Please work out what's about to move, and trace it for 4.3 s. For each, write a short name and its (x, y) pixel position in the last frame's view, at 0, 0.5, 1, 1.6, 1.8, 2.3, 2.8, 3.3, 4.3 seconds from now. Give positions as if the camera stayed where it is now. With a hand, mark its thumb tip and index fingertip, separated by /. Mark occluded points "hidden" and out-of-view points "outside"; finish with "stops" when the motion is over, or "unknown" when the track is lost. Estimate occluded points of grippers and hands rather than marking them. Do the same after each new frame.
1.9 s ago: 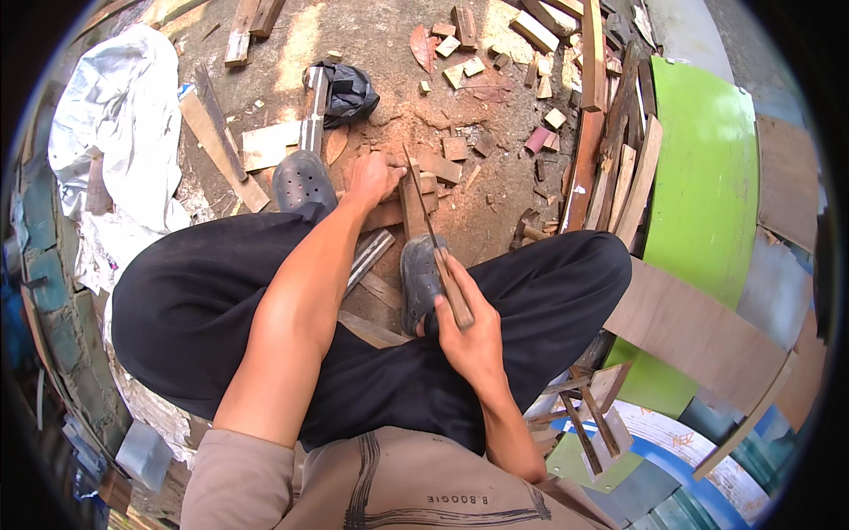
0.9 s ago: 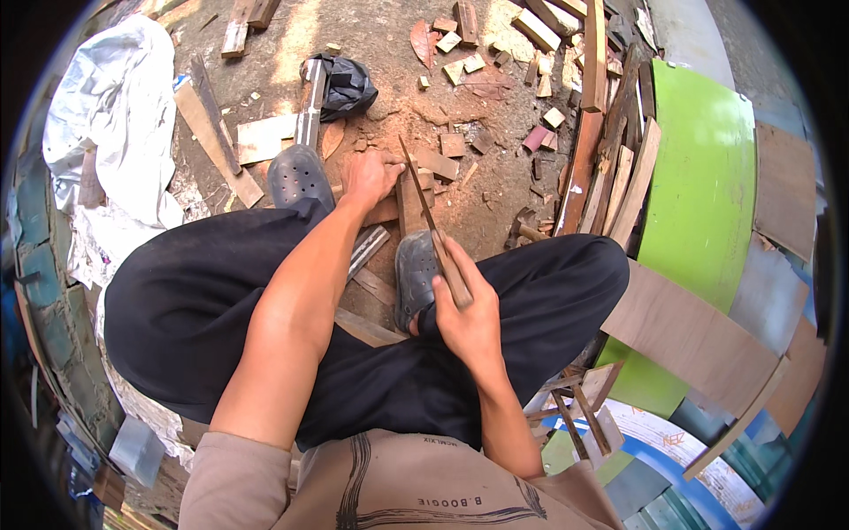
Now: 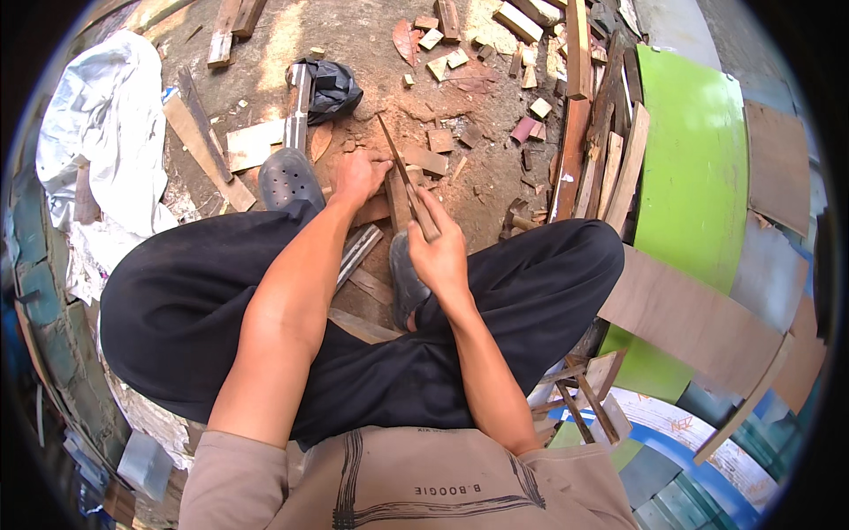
hand saw with wooden handle: (407, 185) (402, 177) (406, 207) (395, 164) (403, 197) (415, 218) (415, 230) (399, 183) (409, 213)
right hand: (416, 222)/(424, 188) (412, 231)/(421, 192) (413, 260)/(420, 218) (399, 209)/(408, 175) (404, 242)/(417, 205) (432, 259)/(434, 232) (433, 260)/(436, 232) (410, 218)/(416, 195) (416, 254)/(421, 228)

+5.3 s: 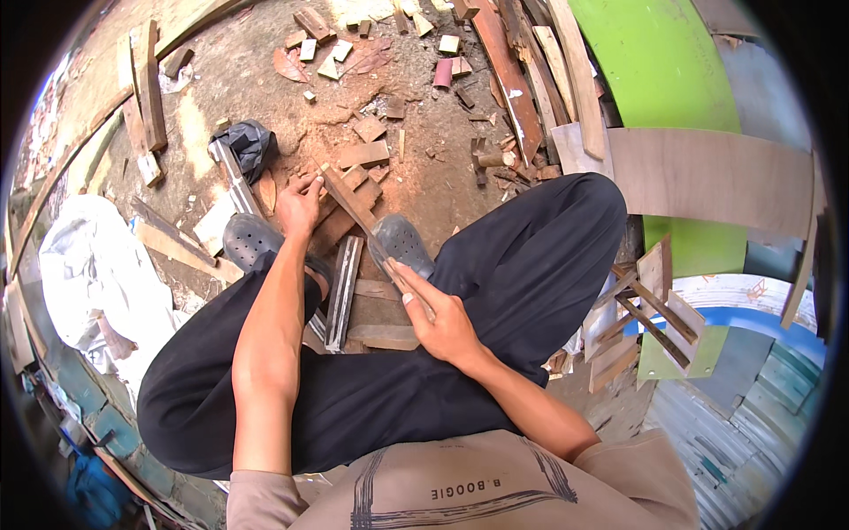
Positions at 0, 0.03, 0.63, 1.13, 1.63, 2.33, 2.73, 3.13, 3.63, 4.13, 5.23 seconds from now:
hand saw with wooden handle: (378, 252) (375, 246) (359, 211) (373, 229) (378, 242) (321, 163) (382, 217) (481, 232) (448, 246) (442, 259) (377, 231)
left hand: (319, 178)/(312, 175) (318, 177)/(312, 174) (319, 174)/(312, 173) (318, 177)/(310, 175) (316, 176)/(309, 175) (328, 174)/(321, 172) (325, 171)/(319, 169) (372, 214)/(386, 188) (300, 169)/(280, 134) (304, 172)/(274, 150) (320, 171)/(315, 168)
right hand: (398, 280)/(389, 249) (397, 279)/(389, 248) (384, 250)/(375, 223) (393, 267)/(385, 231) (404, 283)/(396, 249) (352, 198)/(348, 176) (423, 253)/(419, 226) (501, 297)/(506, 258) (470, 317)/(494, 252) (476, 314)/(478, 272) (404, 273)/(403, 233)

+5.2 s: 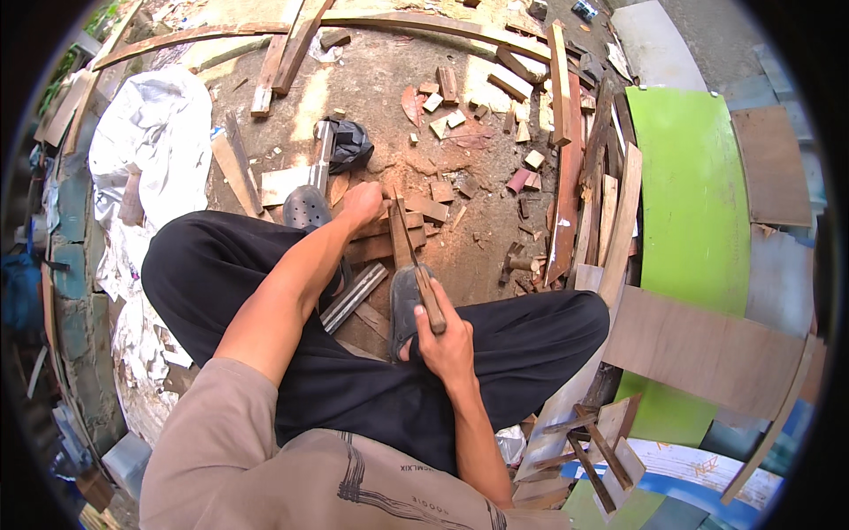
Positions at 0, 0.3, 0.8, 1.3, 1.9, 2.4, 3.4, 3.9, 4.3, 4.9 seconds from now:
hand saw with wooden handle: (417, 265) (404, 233) (407, 221) (402, 207) (425, 250) (413, 222) (408, 216) (413, 238) (410, 210) (407, 212)
left hand: (387, 204)/(384, 199) (391, 207)/(385, 204) (396, 212)/(392, 209) (395, 210)/(392, 207) (382, 208)/(378, 205) (388, 209)/(385, 205) (392, 206)/(387, 203) (391, 210)/(387, 207) (396, 210)/(395, 206) (400, 218)/(392, 202)
right hand: (419, 306)/(433, 278) (407, 270)/(420, 243) (415, 257)/(427, 234) (412, 242)/(421, 217) (420, 278)/(432, 246) (413, 252)/(425, 227) (413, 254)/(424, 227) (421, 276)/(430, 244) (412, 245)/(421, 214) (409, 249)/(419, 218)

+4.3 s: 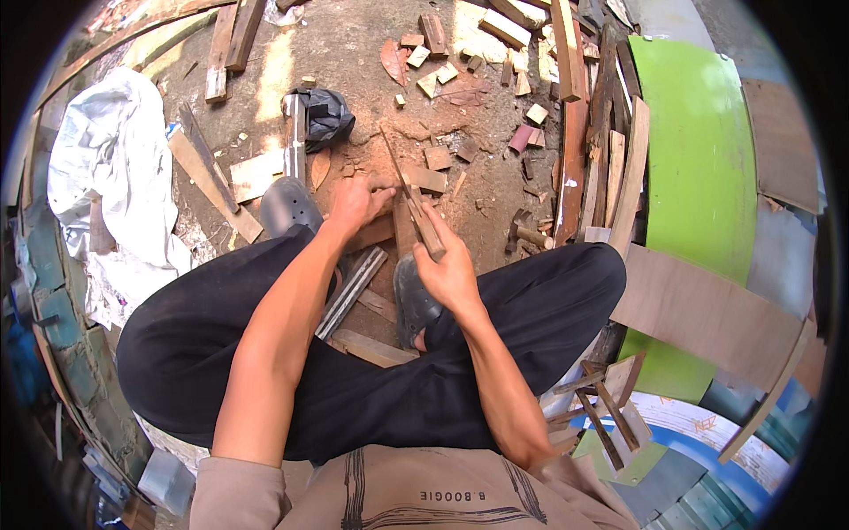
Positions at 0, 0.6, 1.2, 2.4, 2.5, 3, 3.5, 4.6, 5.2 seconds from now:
hand saw with wooden handle: (413, 200) (408, 199) (416, 186) (394, 194) (396, 202) (404, 198) (401, 201) (436, 270) (408, 187)
left hand: (392, 191)/(390, 184) (397, 197)/(385, 177) (413, 198)/(399, 171) (383, 184)/(380, 173) (382, 184)/(380, 174) (383, 180)/(376, 175) stops
right hand: (419, 242)/(426, 203) (415, 244)/(423, 204) (420, 233)/(428, 193) (405, 244)/(411, 199) (407, 255)/(413, 208) (416, 255)/(421, 211) (419, 258)/(421, 212) (452, 316)/(451, 262) (425, 247)/(425, 206)

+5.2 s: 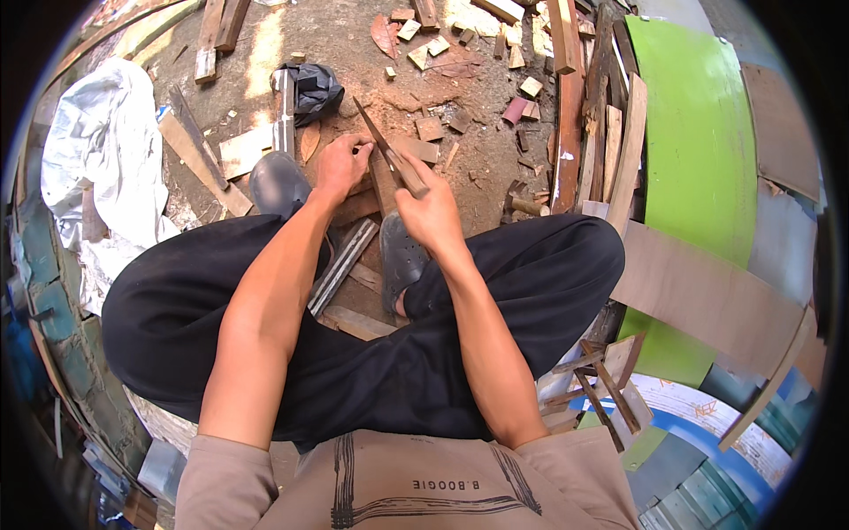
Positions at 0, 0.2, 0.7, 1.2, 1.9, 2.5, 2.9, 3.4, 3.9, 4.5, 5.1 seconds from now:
hand saw with wooden handle: (389, 150) (400, 211) (417, 242) (418, 227) (387, 171) (413, 227) (402, 216) (420, 247) (401, 205) (390, 162) (418, 244)
left hand: (369, 146)/(364, 143) (365, 148)/(360, 145) (357, 153)/(360, 144) (356, 155)/(361, 140) (362, 158)/(363, 145) (363, 152)/(360, 148) (362, 154)/(358, 148) (362, 152)/(357, 148) (367, 154)/(363, 148) (364, 164)/(371, 144) (360, 163)/(364, 145)
right hand: (408, 210)/(408, 169) (421, 261)/(423, 207) (430, 288)/(434, 233) (441, 281)/(437, 226) (405, 227)/(410, 186) (434, 281)/(428, 223) (426, 270)/(424, 213) (440, 299)/(440, 241) (422, 255)/(423, 204) (412, 231)/(416, 187) (435, 291)/(432, 237)

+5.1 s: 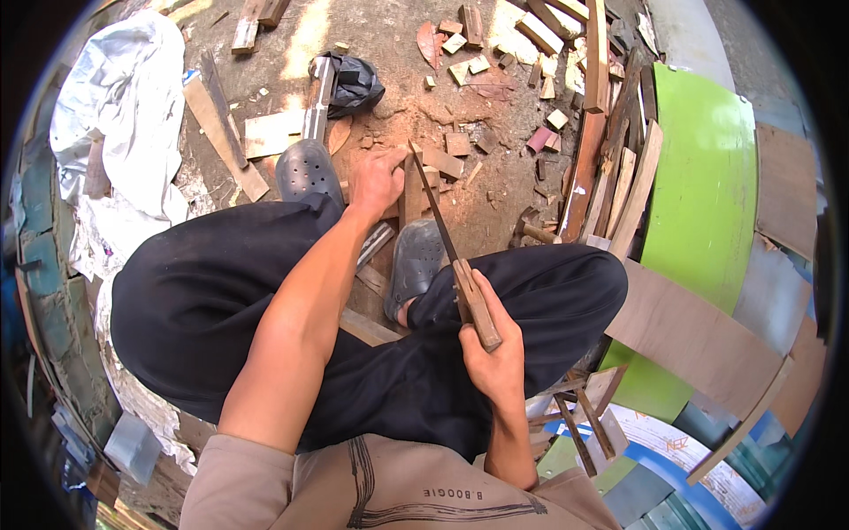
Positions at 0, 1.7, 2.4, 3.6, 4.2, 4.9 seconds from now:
hand saw with wooden handle: (454, 257) (457, 263) (435, 164) (445, 204) (450, 190) (441, 192)
left hand: (396, 166)/(403, 149) (392, 176)/(401, 160) (402, 170)/(409, 154) (410, 161)/(409, 152) stops
right hand: (463, 305)/(468, 253) (476, 334)/(477, 278) (445, 233)/(450, 194) (458, 251)/(469, 217) (466, 242)/(470, 200) (452, 245)/(461, 205)

